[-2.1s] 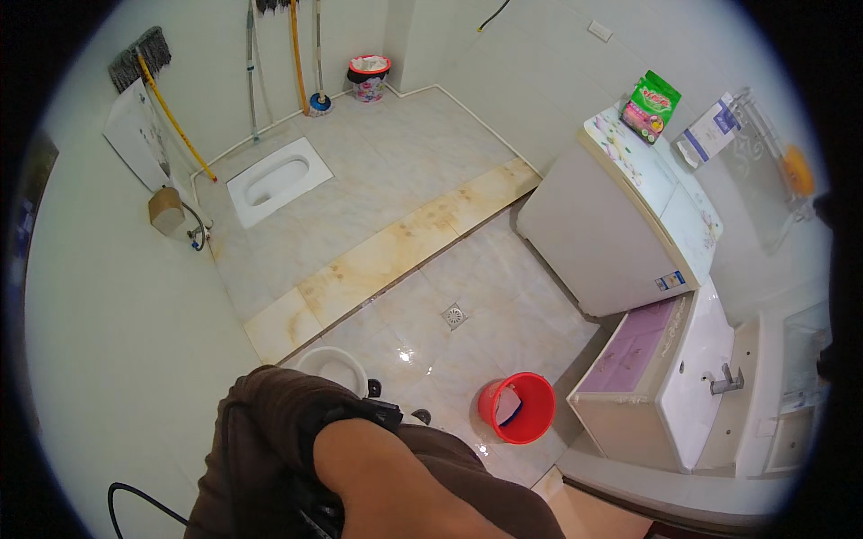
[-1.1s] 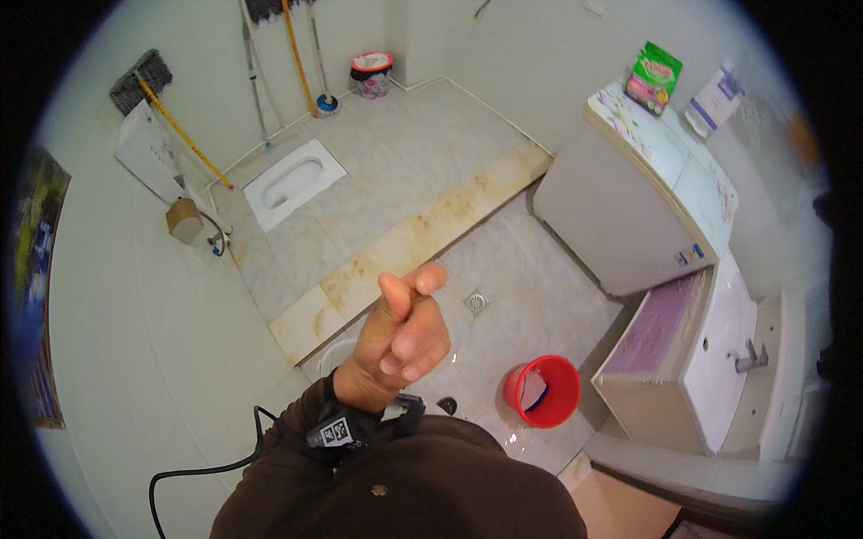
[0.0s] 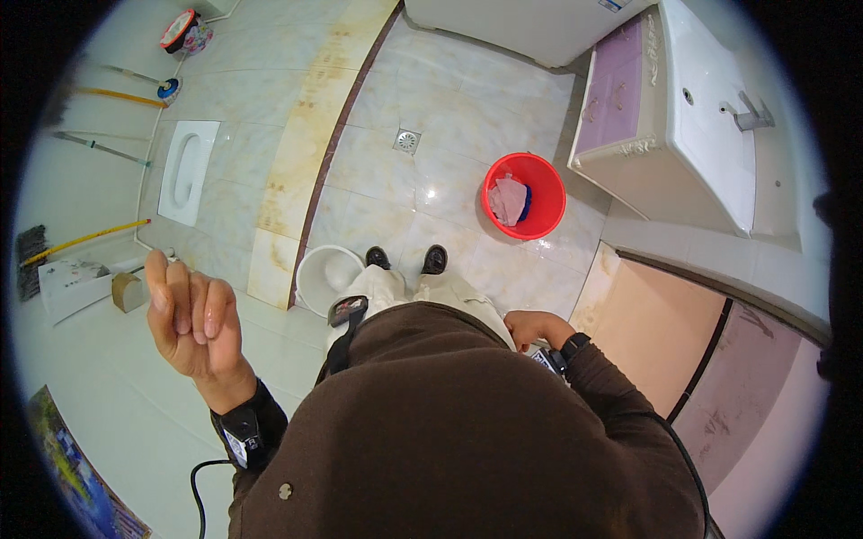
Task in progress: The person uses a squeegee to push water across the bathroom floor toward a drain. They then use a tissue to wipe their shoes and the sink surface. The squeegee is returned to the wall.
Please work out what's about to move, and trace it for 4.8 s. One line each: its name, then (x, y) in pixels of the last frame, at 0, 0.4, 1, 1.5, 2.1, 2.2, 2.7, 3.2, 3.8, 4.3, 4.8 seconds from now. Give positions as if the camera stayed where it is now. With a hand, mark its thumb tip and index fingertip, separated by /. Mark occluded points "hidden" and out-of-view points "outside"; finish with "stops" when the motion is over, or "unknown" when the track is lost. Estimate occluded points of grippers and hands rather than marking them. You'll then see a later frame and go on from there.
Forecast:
long floor squeegee with teal grips: (97, 144) (97, 144) (97, 144) (97, 144) (97, 144) (97, 144) (97, 144) (91, 145) (93, 169) (98, 146) (139, 82)
left hand: (152, 278)/(158, 301) (148, 238)/(166, 234) (159, 134)/(164, 157) (183, 111)/(190, 114) (181, 141)/(187, 158) (177, 147)/(178, 155) (120, 165)/(127, 164) (119, 143)/(126, 140) (96, 138)/(95, 151) unknown
right hand: (517, 353)/(513, 348) (473, 262)/(471, 265) (418, 130)/(426, 139) (317, 44)/(326, 48) (236, 31)/(244, 32) (218, 32)/(227, 33) (146, 78)/(151, 74) (74, 150)/(83, 140) (81, 164)/(83, 164) (97, 149)/(100, 150) (141, 78)/(142, 78)

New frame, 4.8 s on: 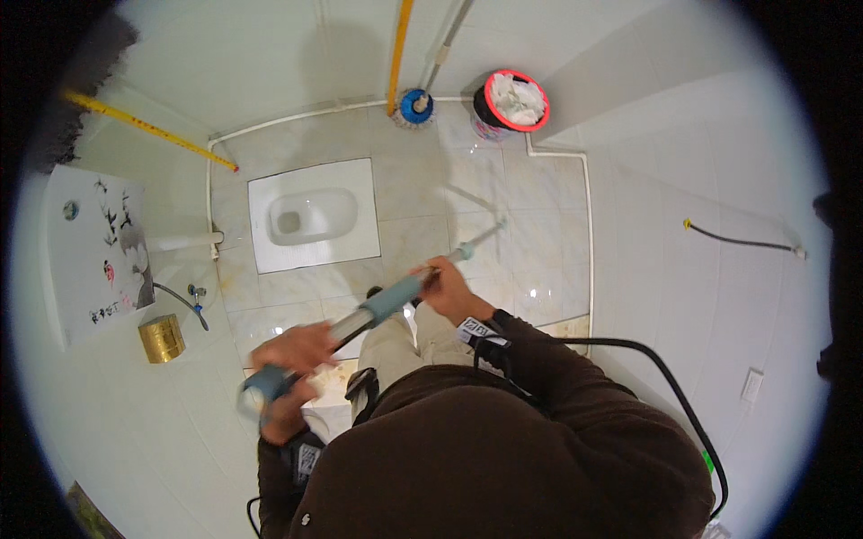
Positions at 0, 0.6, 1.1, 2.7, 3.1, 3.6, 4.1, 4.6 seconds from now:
long floor squeegee with teal grips: (405, 290) (392, 296) (298, 301) (367, 286) (330, 312) (339, 254) (312, 274) (311, 202)
left hand: (321, 401)/(312, 368) (370, 381)/(353, 373) (315, 483)/(298, 476) (321, 378)/(307, 373) (296, 415)/(286, 412) (305, 338)/(291, 337) (314, 389)/(291, 392) (313, 242)/(295, 248)
right hand: (415, 279)/(414, 270) (389, 285)/(395, 285) (290, 296)/(290, 283) (370, 276)/(367, 263) (330, 305)/(326, 292) (334, 256)/(338, 246) (296, 264)/(302, 264) (299, 200)/(305, 196)

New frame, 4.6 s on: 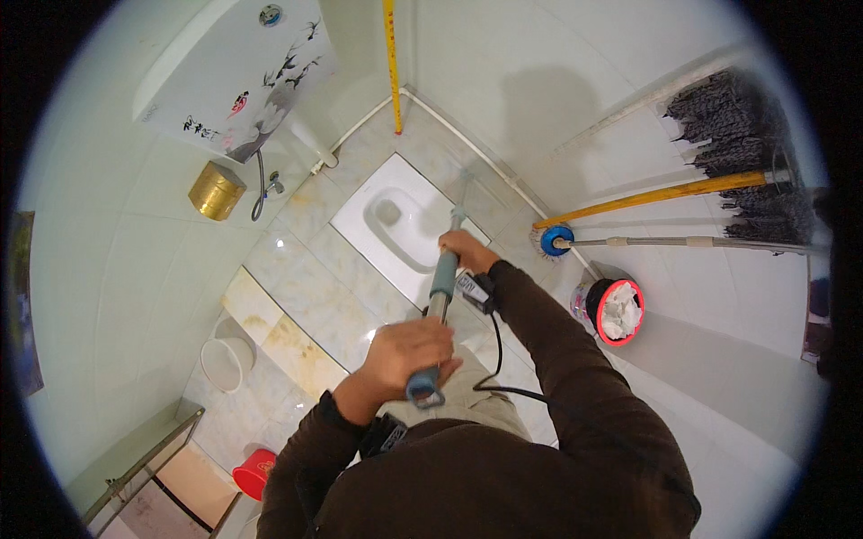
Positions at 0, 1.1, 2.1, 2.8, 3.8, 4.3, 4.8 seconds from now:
long floor squeegee with teal grips: (446, 265) (368, 360) (255, 413) (256, 393) (265, 378) (280, 382) (377, 449)
left hand: (456, 358)/(445, 355) (408, 444)/(385, 448) (308, 369)/(298, 372) (311, 346)/(299, 344) (325, 333)/(316, 332) (353, 347)/(337, 344) (388, 422)/(383, 426)
right hand: (436, 247)/(442, 248) (381, 357)/(370, 332) (301, 441)/(287, 439) (275, 405)/(267, 406) (300, 414)/(287, 412) (315, 465)/(315, 458) (374, 445)/(367, 443)

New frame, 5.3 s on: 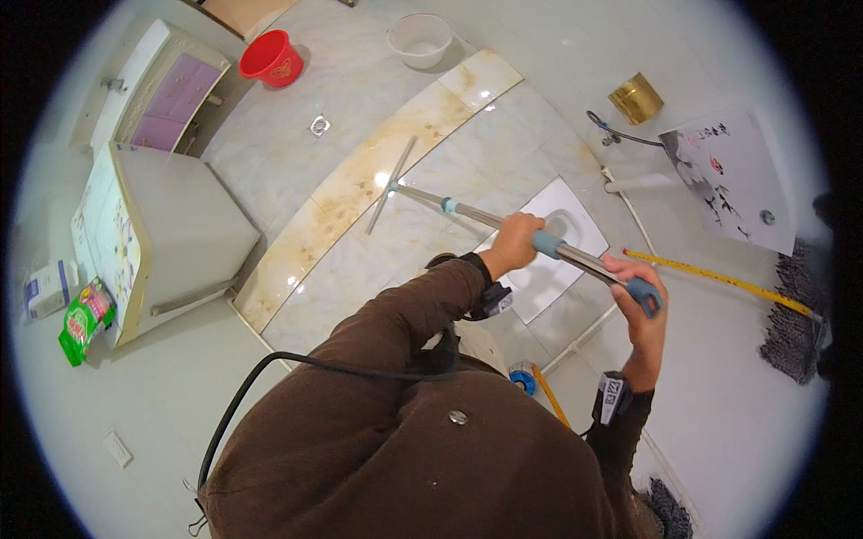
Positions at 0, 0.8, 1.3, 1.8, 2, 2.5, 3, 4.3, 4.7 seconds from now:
long floor squeegee with teal grips: (494, 222) (553, 260) (620, 312) (584, 271) (595, 332) (562, 341) (565, 339) (627, 307) (520, 209)
left hand: (535, 240)/(537, 237) (570, 300)/(580, 295) (618, 357)/(628, 354) (579, 301)/(582, 299) (586, 374)/(597, 369) (551, 374)/(559, 369) (576, 368)/(577, 361) (637, 339)/(634, 334) (583, 257)/(571, 252)
right hand: (616, 290)/(621, 278) (640, 372)/(649, 362) (667, 454)/(678, 446) (614, 375)/(623, 372) (623, 448)/(632, 446) (602, 461)/(612, 454) (637, 426)/(641, 419) (644, 434)/(653, 432) (641, 312)/(599, 300)

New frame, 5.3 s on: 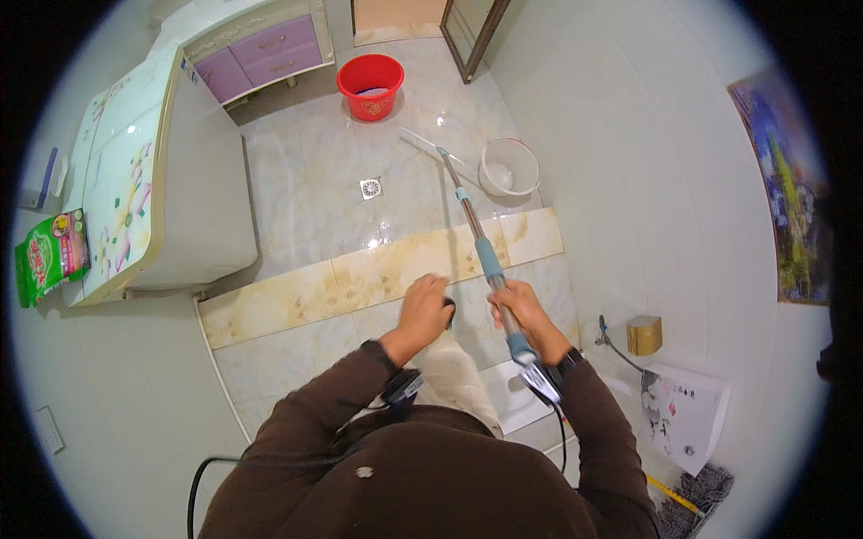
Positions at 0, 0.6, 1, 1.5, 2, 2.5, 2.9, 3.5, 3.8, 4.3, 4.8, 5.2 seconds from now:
long floor squeegee with teal grips: (480, 240) (461, 126) (469, 179) (427, 199) (451, 215) (429, 204) (408, 219) (388, 223) (329, 235) (409, 225) (422, 227) (352, 228)
left hand: (448, 308)/(446, 280) (382, 320)/(375, 317) (364, 284)/(359, 283) (324, 268)/(320, 265) (315, 290)/(310, 287) (309, 289)/(305, 286) (308, 294)/(306, 292) (303, 305)/(300, 303) (300, 328)/(298, 328) (320, 323)/(317, 323) (320, 317)/(316, 316) (319, 339)/(314, 339)
right hand: (491, 295)/(493, 298) (454, 157)/(456, 158) (497, 240)/(496, 229) (494, 267)/(491, 255) (475, 275)/(480, 280) (477, 267)/(478, 273) (452, 285)/(456, 288) (469, 267)/(482, 265) (391, 251)/(408, 254) (477, 258)/(500, 271) (498, 262)/(517, 272) (412, 242)/(435, 247)

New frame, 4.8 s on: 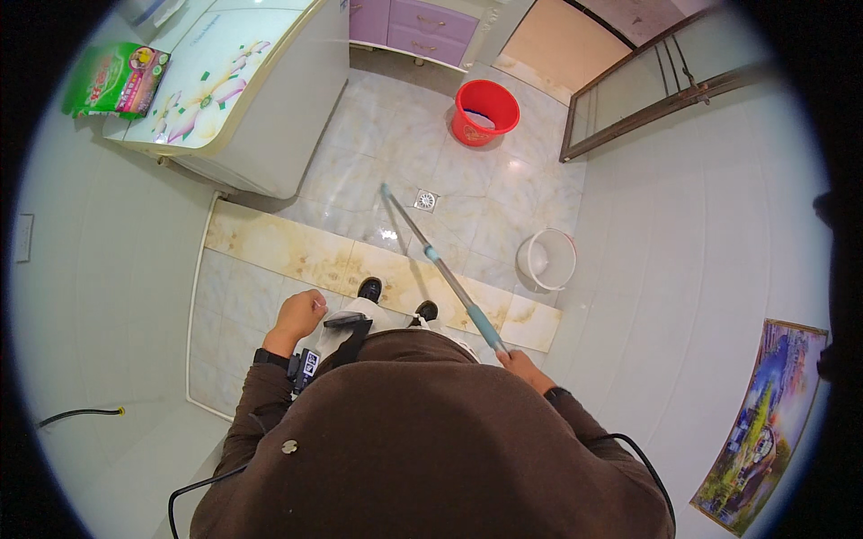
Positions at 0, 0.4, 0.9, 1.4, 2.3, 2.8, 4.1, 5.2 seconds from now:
long floor squeegee with teal grips: (452, 280) (392, 241) (471, 258) (504, 226) (501, 264) (509, 249) (453, 261) (419, 272)
left hand: (324, 309)/(320, 306) (312, 327)/(308, 324) (318, 323)/(313, 321) (322, 321)/(318, 318) (325, 319)/(321, 317) (328, 310)/(324, 306) (326, 305)/(323, 302) (434, 342)/(419, 339)
right hand: (495, 350)/(504, 365) (435, 286)/(450, 301) (528, 305)/(539, 310) (576, 267)/(589, 264) (584, 293)/(594, 288) (579, 300)/(589, 297) (472, 340)/(477, 348) (427, 366)/(433, 373)

